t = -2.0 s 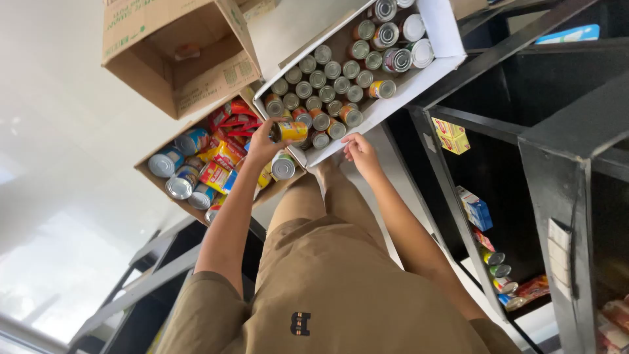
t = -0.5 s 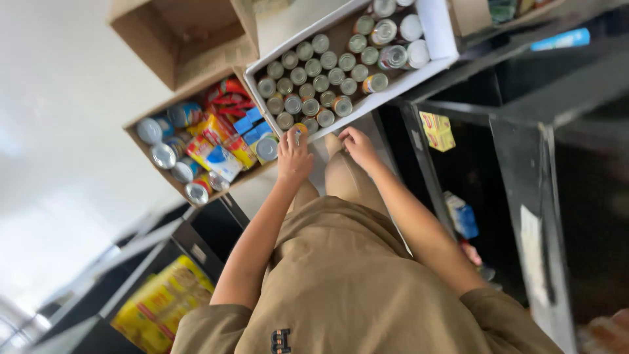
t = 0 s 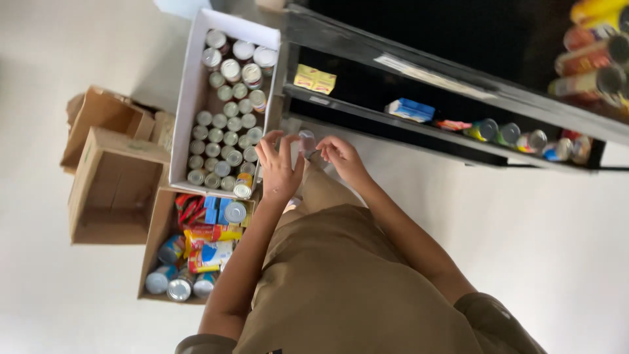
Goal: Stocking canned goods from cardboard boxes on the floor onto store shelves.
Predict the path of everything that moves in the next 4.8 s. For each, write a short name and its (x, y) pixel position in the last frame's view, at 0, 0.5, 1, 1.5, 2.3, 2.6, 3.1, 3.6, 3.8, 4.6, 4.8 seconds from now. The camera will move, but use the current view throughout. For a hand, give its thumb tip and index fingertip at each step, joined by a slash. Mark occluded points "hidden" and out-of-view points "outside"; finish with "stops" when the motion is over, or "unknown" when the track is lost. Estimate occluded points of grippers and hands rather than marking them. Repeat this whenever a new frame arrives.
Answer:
yellow-label can: (245, 182) (245, 182) (211, 177) hidden hidden hidden hidden (220, 168) (220, 168) (215, 124) (222, 116)
orange-label can: hidden hidden hidden hidden hidden (201, 149) (205, 133) (194, 111) (194, 106) stops
orange-label can: hidden hidden hidden (216, 153) (216, 153) (216, 153) (216, 153) (216, 153) (211, 152) (223, 99) (222, 98)
left hand: (301, 156)/(295, 137) (287, 159)/(280, 141) (226, 181)/(210, 173) (219, 165)/(206, 159) (202, 161)/(186, 162) (201, 163)/(186, 164) (204, 163)/(190, 162) (227, 170)/(210, 169) (225, 172)/(212, 171) (220, 121)/(206, 126) (223, 109)/(211, 118)
right hand: (325, 149)/(318, 149) (327, 140)/(321, 140) (255, 130)/(248, 133) (226, 114)/(221, 114) (206, 156)/(193, 137) (211, 151)/(197, 142) (211, 138)/(200, 126) (203, 121)/(183, 104) (216, 159)/(201, 147) (232, 105)/(218, 103) (234, 115)/(224, 109)

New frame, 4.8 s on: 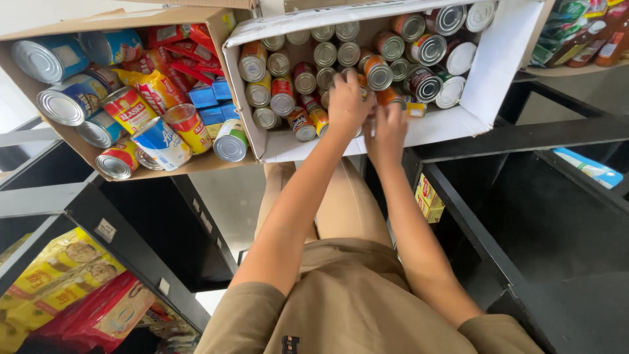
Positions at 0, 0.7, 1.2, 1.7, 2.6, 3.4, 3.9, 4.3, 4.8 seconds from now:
yellow-label can: (361, 88) (380, 91) (385, 76) (405, 67) stops
orange-label can: (390, 97) (407, 95) (407, 95) (407, 95) hidden (393, 82) stops
pink Bingo can: hidden hidden hidden hidden hidden hidden (306, 110) (302, 111) (302, 134)
yellow-label can: hidden (350, 116) (413, 32) stops
left hand: (372, 94)/(354, 77) (337, 144)/(325, 116) (332, 140)/(318, 111) (305, 141)/(299, 115) (357, 91)/(342, 52) (345, 117)/(346, 88) (315, 138)/(309, 131) (299, 135)/(297, 113) (302, 126)/(300, 120)
right hand: (368, 123)/(375, 109) (349, 123)/(349, 110) (377, 96)/(377, 73) (307, 138)/(312, 115) (393, 81)/(402, 66) (392, 101)/(398, 78) (319, 117)/(317, 98) (307, 125)/(312, 101) (305, 97)/(305, 68)

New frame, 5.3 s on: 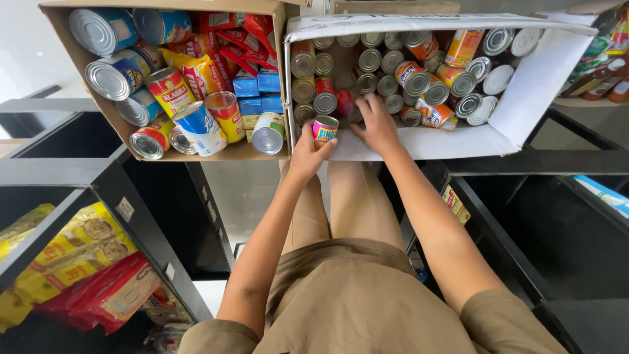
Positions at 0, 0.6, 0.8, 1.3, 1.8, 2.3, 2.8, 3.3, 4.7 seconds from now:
red and white Bingo can: (324, 96) (324, 96) (324, 96) (324, 96) (335, 95) (332, 160) (303, 182) (284, 187) (306, 171)
pink Bingo can: (324, 132) (339, 142) (352, 145) (350, 129) (348, 117) (348, 117) hidden hidden hidden
yellow and white can: (303, 89) (303, 89) (303, 89) (303, 89) (303, 89) (303, 89) (303, 89) (304, 83) (390, 95)
left hand: (335, 141)/(317, 123) (342, 154)/(337, 126) (342, 150)/(357, 132) (366, 111)/(368, 97) (337, 118)/(344, 104) (333, 149)/(321, 134) (304, 163)/(294, 155) (285, 170)/(276, 164) (315, 155)/(302, 148)
right hand: (353, 129)/(358, 102) (352, 131)/(354, 112) (382, 113)/(385, 107) (396, 101)/(390, 99) (359, 102)/(356, 87) (349, 143)/(343, 142) (308, 126)/(307, 95) (301, 102)/(302, 75) (390, 112)/(404, 90)

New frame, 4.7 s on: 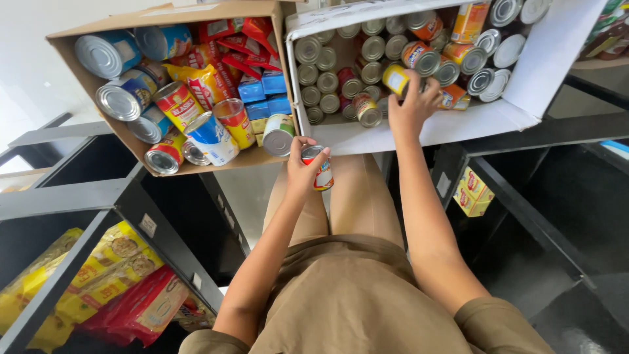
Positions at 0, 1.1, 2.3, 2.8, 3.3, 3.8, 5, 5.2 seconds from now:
yellow and white can: (396, 80) hidden (394, 75) (394, 75) (375, 86) (313, 110) stops
red and yellow can: (367, 109) (367, 109) (367, 109) (367, 109) (367, 109) hidden (401, 104) (399, 98)
left hand: (326, 150)/(313, 144) (336, 144)/(319, 144) (336, 150)/(319, 147) (336, 152)/(320, 148) (332, 162)/(316, 155) (330, 167)/(313, 157) (332, 169)/(320, 153) (333, 168)/(321, 154)
right hand: (398, 96)/(410, 72) (356, 64)/(362, 33) (401, 62)/(403, 32) (324, 85)/(328, 53) (374, 94)/(378, 81) (348, 110)/(353, 95) (394, 115)/(407, 100) (395, 108)/(409, 92)

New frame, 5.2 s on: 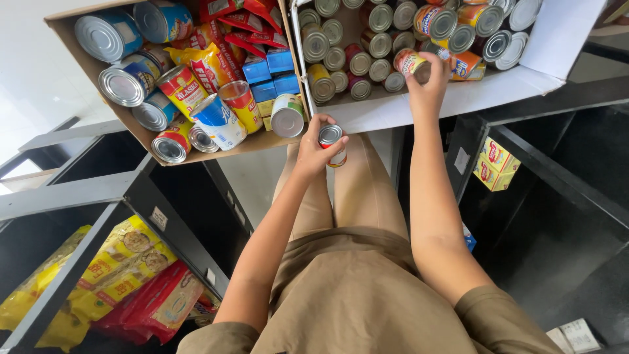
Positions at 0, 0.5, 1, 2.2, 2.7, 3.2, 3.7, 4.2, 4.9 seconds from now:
red and white Bingo can: (333, 146) (337, 143) (339, 139) (337, 139) (338, 139) (336, 139) (335, 144) (314, 162) (409, 316)
pink Bingo can: (360, 88) (360, 88) hidden (356, 63) (371, 77) (386, 98) (384, 109) (382, 120) outside
pink Bingo can: (358, 60) (358, 60) (358, 60) (358, 60) (358, 60) (358, 60) (370, 74) (381, 88) outside
red and yellow can: (412, 65) (418, 55) (406, 41) (406, 41) (406, 41) (406, 41) (406, 41) (406, 41) hidden
left hand: (346, 140)/(333, 125) (350, 134)/(336, 122) (351, 128)/(337, 119) (348, 125)/(333, 121) (348, 129)/(338, 119) (342, 114)/(339, 115) (334, 114)/(338, 118) (310, 116)/(326, 129) (432, 327)/(464, 304)
right hand: (408, 76)/(423, 55) (425, 53)/(445, 46) (359, 81)/(358, 49) (371, 85)/(352, 70) (385, 73)/(385, 58) (378, 65)/(372, 85) (359, 92)/(364, 79) (372, 88)/(390, 64) outside

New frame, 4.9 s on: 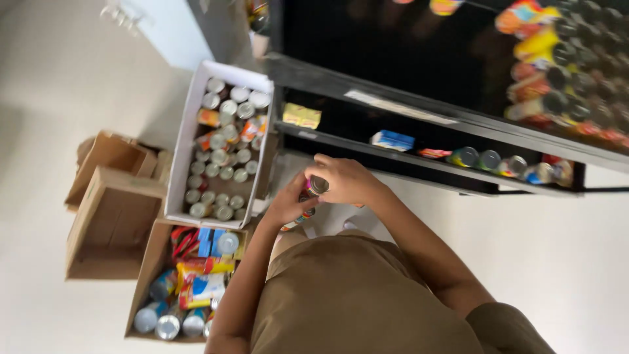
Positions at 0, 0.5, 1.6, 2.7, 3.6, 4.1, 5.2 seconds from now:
red and white Bingo can: (300, 216) (408, 221) (442, 82) hidden hidden hidden (435, 74)
pink Bingo can: (358, 203) (616, 336) (498, 85) (485, 90) (478, 86) (511, 82) hidden
pink Bingo can: (316, 184) (426, 185) (483, 53) (472, 69) (466, 68) (462, 67) (486, 75)
orange Bingo can: hidden outside outside (549, 49) (583, 115) stops
left hand: (320, 201)/(312, 173) (431, 201)/(426, 174) (478, 72)/(473, 27) (461, 98)/(469, 43) (456, 88)/(454, 45) (453, 80)/(447, 45) (462, 38)/(451, 49)
right hand: (322, 199)/(311, 178) outside (486, 73)/(513, 66) (528, 46)/(530, 28) (476, 88)/(498, 60) (513, 89)/(532, 76) (472, 74)/(485, 58)

